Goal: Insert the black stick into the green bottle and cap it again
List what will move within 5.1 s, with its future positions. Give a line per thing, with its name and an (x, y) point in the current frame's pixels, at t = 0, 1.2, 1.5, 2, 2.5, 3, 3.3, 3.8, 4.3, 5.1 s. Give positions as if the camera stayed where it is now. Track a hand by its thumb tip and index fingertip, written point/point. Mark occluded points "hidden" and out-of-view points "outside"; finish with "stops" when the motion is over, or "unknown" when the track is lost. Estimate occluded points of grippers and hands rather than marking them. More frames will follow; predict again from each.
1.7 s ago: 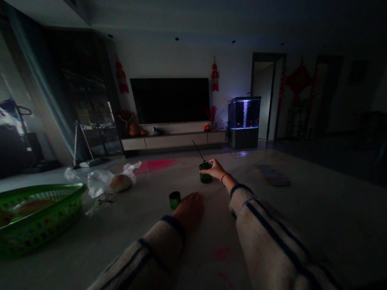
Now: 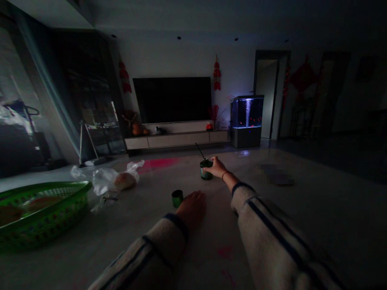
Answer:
thin black stick: (201, 152) (205, 152) (209, 149) (211, 150) (212, 151) (211, 150) (211, 150) stops
left hand: (204, 203)/(206, 196) (205, 203)/(206, 196) (205, 203)/(205, 196) (204, 203)/(205, 195) (204, 203)/(205, 196) (204, 203)/(205, 196) (204, 203)/(205, 196) (204, 204)/(205, 197) (204, 204)/(205, 197) (192, 188)/(194, 194)
right hand: (202, 170)/(210, 160) (203, 157)/(205, 153) (208, 151)/(208, 152) (208, 153)/(208, 156) (210, 166)/(209, 164) (204, 175)/(207, 168) (204, 178)/(206, 170) (212, 184)/(212, 179) (206, 179)/(209, 175) (220, 181)/(219, 187)

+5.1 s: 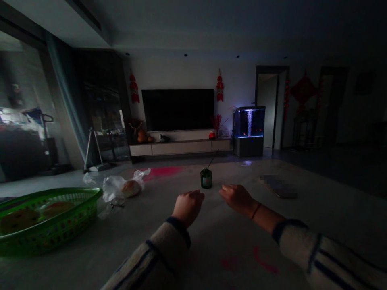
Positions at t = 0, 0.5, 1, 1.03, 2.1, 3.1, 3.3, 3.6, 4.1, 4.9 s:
thin black stick: (213, 159) (213, 159) (213, 159) (213, 159) (209, 161) (202, 162) (202, 162) (200, 161) (201, 160) (203, 162)
left hand: (198, 197)/(199, 204) (199, 185)/(197, 210) (192, 197)/(205, 179) (191, 197)/(205, 179) (186, 191)/(182, 186) (186, 194)/(183, 196) (186, 194)/(183, 193) (186, 193)/(181, 187) (185, 192)/(179, 185) (184, 197)/(181, 189)
right hand: (224, 191)/(223, 197) (224, 183)/(236, 200) (231, 191)/(213, 178) (231, 191)/(213, 178) (205, 168)/(206, 170) (205, 168)/(203, 169) stops

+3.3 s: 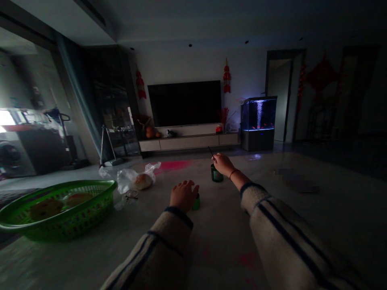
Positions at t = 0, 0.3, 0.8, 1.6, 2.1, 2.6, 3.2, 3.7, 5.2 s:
green glass bottle: (217, 173) (217, 173) (217, 173) (217, 173) (217, 175) (217, 186) stops
thin black stick: (212, 154) (211, 154) (211, 152) (213, 155) (213, 156) (215, 162) (216, 160) (237, 160) (237, 194)
left hand: (197, 186)/(194, 186) (197, 185)/(192, 180) (197, 185)/(190, 177) (196, 190)/(192, 181) (196, 185)/(191, 179) (198, 185)/(194, 179) (201, 187)/(195, 181) (201, 186)/(196, 182) (202, 189)/(197, 184)
right hand: (215, 161)/(212, 161) (215, 162)/(211, 161) (215, 161)/(212, 160) (215, 162)/(212, 162) (213, 167)/(214, 164) (214, 177)/(215, 172) (215, 171)/(215, 172) (236, 145)/(239, 149) (217, 173)/(215, 174)

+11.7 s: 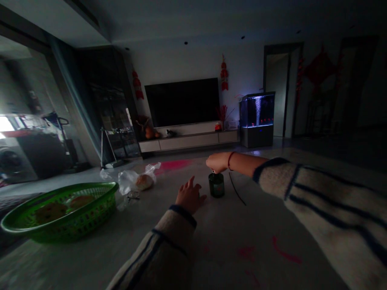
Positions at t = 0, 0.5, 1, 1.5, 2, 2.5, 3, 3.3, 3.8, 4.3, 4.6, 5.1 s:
green bottle cap: hidden hidden (195, 200) (197, 177) (208, 165) (218, 168) (216, 168) (216, 169) (217, 170) stops
short white stick: hidden (224, 156) (242, 189) (242, 189) (242, 189) (242, 189) (242, 189) (242, 189) (242, 189) (242, 189) (242, 189) (237, 189)
left hand: (205, 197)/(201, 189) (204, 196)/(200, 188) (202, 209)/(196, 195) (204, 181)/(196, 175) (201, 171)/(201, 174) (222, 196)/(213, 184) (221, 195)/(214, 184) (221, 196)/(214, 184) (222, 197)/(215, 185) (219, 197)/(214, 185) (218, 196)/(213, 190) (219, 188)/(213, 188)
right hand: (216, 173)/(214, 172) (226, 146)/(225, 147) (226, 165)/(225, 164) (205, 179)/(203, 175) (211, 170)/(206, 163) (212, 171)/(210, 166) (236, 158)/(227, 164) (231, 165)/(227, 167) (233, 163)/(230, 168) (229, 181)/(224, 178) (241, 189)/(245, 193) (237, 182)/(237, 185)

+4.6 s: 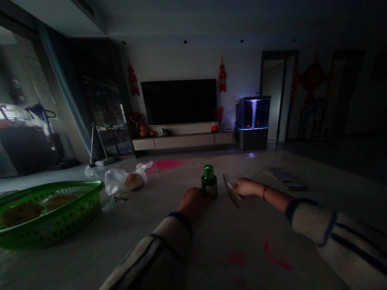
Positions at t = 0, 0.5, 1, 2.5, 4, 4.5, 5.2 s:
green glass bottle: (209, 187) (209, 187) (209, 187) (214, 184) (217, 196) (218, 201) (218, 202)
green bottle cap: (209, 172) (209, 172) (209, 172) (213, 169) (215, 177) (216, 182) (217, 182)
left hand: (209, 198)/(205, 192) (211, 190)/(205, 190) (205, 171)/(199, 196) (200, 181)/(204, 184) (198, 185)/(199, 191) (201, 196)/(200, 193) (209, 219)/(208, 202)
right hand: (233, 192)/(237, 196) (229, 185)/(229, 187) (236, 172)/(245, 194) (209, 185)/(214, 172) (214, 202)/(216, 182) (216, 209)/(214, 185) (218, 210)/(213, 188)

